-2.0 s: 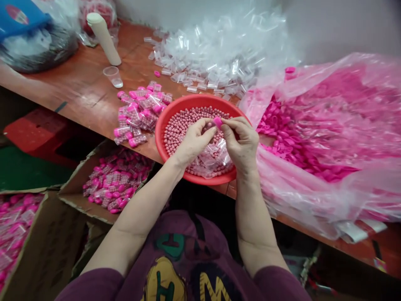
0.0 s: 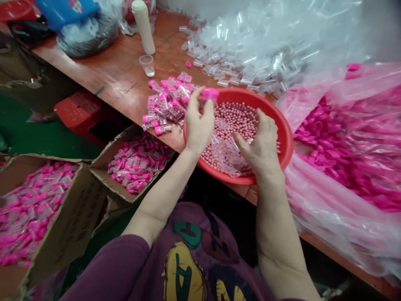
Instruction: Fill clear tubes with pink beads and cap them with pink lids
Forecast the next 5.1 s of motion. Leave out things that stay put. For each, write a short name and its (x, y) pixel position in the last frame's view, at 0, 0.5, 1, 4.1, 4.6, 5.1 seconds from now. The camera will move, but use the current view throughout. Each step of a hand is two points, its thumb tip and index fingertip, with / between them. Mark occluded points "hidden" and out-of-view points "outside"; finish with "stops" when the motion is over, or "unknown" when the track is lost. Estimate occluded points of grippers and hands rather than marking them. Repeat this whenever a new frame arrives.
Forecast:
clear tube with pink beads: hidden (220, 128) (224, 127) hidden hidden (224, 120)
left hand: (219, 97)/(213, 87) (208, 139)/(214, 137) (220, 133)/(229, 122) unknown
right hand: (230, 133)/(248, 111) (246, 131)/(238, 129) (228, 138)/(225, 127) unknown

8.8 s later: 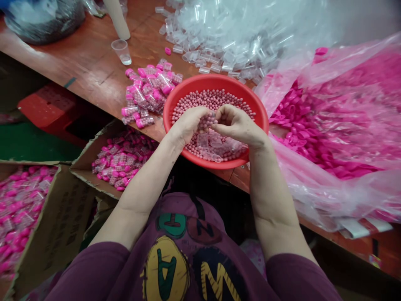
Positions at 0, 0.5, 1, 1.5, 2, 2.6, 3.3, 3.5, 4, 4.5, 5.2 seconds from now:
clear tube with pink beads: (209, 120) (208, 115) (208, 114) (211, 122) (215, 105) (216, 110) (209, 113) (207, 112) (209, 112) (207, 119) (215, 116)
left hand: (211, 115)/(211, 117) (208, 113)/(213, 109) (212, 117)/(212, 112) (210, 118)/(211, 121) (216, 108)/(214, 98) (216, 118)/(219, 101) (213, 95)/(214, 105) (205, 87)/(216, 97) (213, 96)/(218, 101) (209, 106)/(213, 110) (216, 110)/(217, 105)
right hand: (208, 129)/(217, 120) (212, 112)/(215, 107) (206, 121)/(212, 113) (204, 129)/(215, 123) (225, 98)/(235, 98) (223, 98)/(227, 99) (230, 93)/(231, 97) (225, 103)/(225, 104) (264, 99)/(262, 97) (300, 131)/(290, 124) (277, 91)/(277, 90)

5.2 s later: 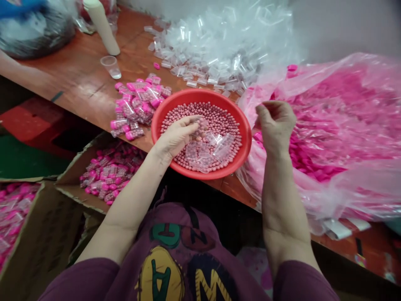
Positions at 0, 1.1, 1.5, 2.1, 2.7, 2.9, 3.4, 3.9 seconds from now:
clear tube with pink beads: (200, 128) (196, 123) (198, 124) (192, 119) (199, 124) (200, 125) hidden hidden
left hand: (201, 123)/(201, 118) (200, 119)/(200, 120) (201, 122)/(201, 123) (195, 115)/(194, 114) (200, 123)/(200, 122) (200, 122)/(199, 120) unknown
right hand: (255, 105)/(255, 103) (202, 117)/(198, 117) (204, 119)/(199, 118) (200, 122)/(193, 110) (196, 134)/(202, 111) (192, 131)/(197, 114) (188, 134)/(196, 103) (196, 145)/(196, 146)

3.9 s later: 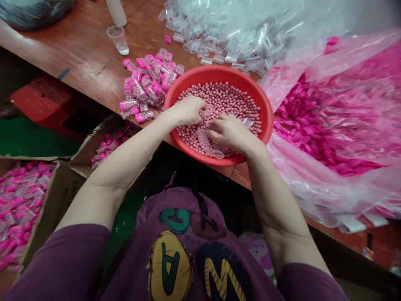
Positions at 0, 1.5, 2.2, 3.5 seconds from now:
clear tube with pink beads: (206, 112) (230, 108) (241, 108) (219, 122)
left hand: (197, 119)/(203, 119) (230, 115)/(234, 110) (248, 97)/(255, 102) (232, 107)/(233, 112)
right hand: (210, 130)/(210, 132) (290, 145)/(305, 148) (289, 141)/(289, 139) (292, 135)/(286, 133)

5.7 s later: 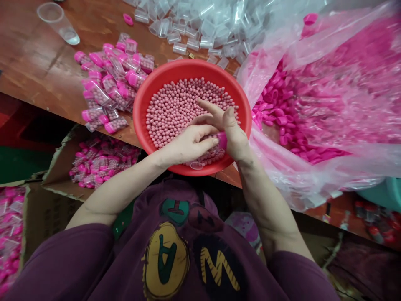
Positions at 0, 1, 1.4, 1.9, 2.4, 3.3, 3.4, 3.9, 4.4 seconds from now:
pink lid: (222, 140) (126, 103) (67, 79) stops
clear tube with pink beads: hidden hidden (197, 119) (201, 104) (204, 108) (211, 114) (207, 116) (198, 119) (195, 123)
pink lid: hidden hidden hidden hidden hidden hidden (232, 102) (205, 108) (204, 114)
right hand: (225, 105)/(192, 102) (207, 124)/(207, 118) (206, 122)/(205, 116) (198, 103)/(192, 117) (219, 124)/(209, 114) unknown

